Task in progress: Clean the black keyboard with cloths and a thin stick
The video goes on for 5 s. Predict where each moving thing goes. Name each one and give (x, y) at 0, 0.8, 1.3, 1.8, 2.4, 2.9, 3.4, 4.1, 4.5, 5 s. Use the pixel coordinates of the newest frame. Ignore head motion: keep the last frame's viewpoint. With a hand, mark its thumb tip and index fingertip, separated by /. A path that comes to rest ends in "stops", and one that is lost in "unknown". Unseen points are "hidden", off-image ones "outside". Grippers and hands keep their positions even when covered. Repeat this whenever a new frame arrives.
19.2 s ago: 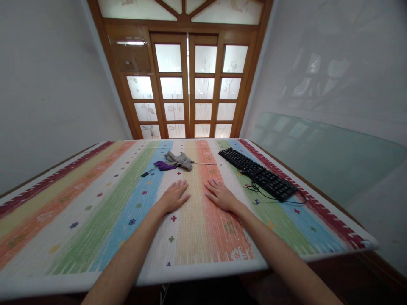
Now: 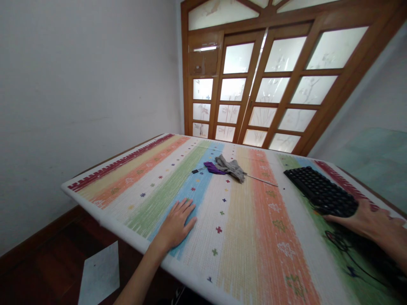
black wired keyboard: (353, 213) (335, 237) (321, 258) (239, 231) (238, 230) (218, 215) (207, 208) (189, 204) stops
left hand: (196, 219)/(196, 207) (193, 218)/(192, 198) (206, 223)/(209, 199) (227, 255)/(231, 214) (221, 251)/(225, 209) (208, 232)/(206, 195) (202, 224)/(198, 191) (187, 219)/(180, 189) (190, 190)/(184, 182) (196, 171)/(193, 172)

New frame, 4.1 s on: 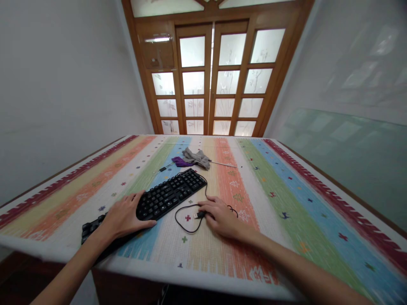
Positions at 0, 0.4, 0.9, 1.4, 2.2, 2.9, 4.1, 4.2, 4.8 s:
black wired keyboard: (151, 204) (152, 202) (152, 202) (152, 202) (152, 202) (137, 205) (139, 183) (140, 183) (135, 187)
small black rectangular piece: (163, 169) (163, 169) (163, 168) (179, 161) (223, 168) stops
left hand: (155, 220)/(145, 192) (154, 190)/(150, 183) (163, 169)/(161, 171) (180, 161)/(179, 162) (213, 170)/(214, 168) (132, 228)/(125, 202) (146, 191)/(129, 182) (147, 189)/(132, 182) (172, 187)/(174, 179)
right hand: (208, 216)/(197, 214) (193, 211)/(189, 206) (190, 216)/(187, 203) (189, 216)/(188, 202) (189, 215)/(188, 202) (176, 204)/(174, 197) (169, 220)/(164, 217) (176, 228)/(172, 227) (192, 222)/(188, 219)

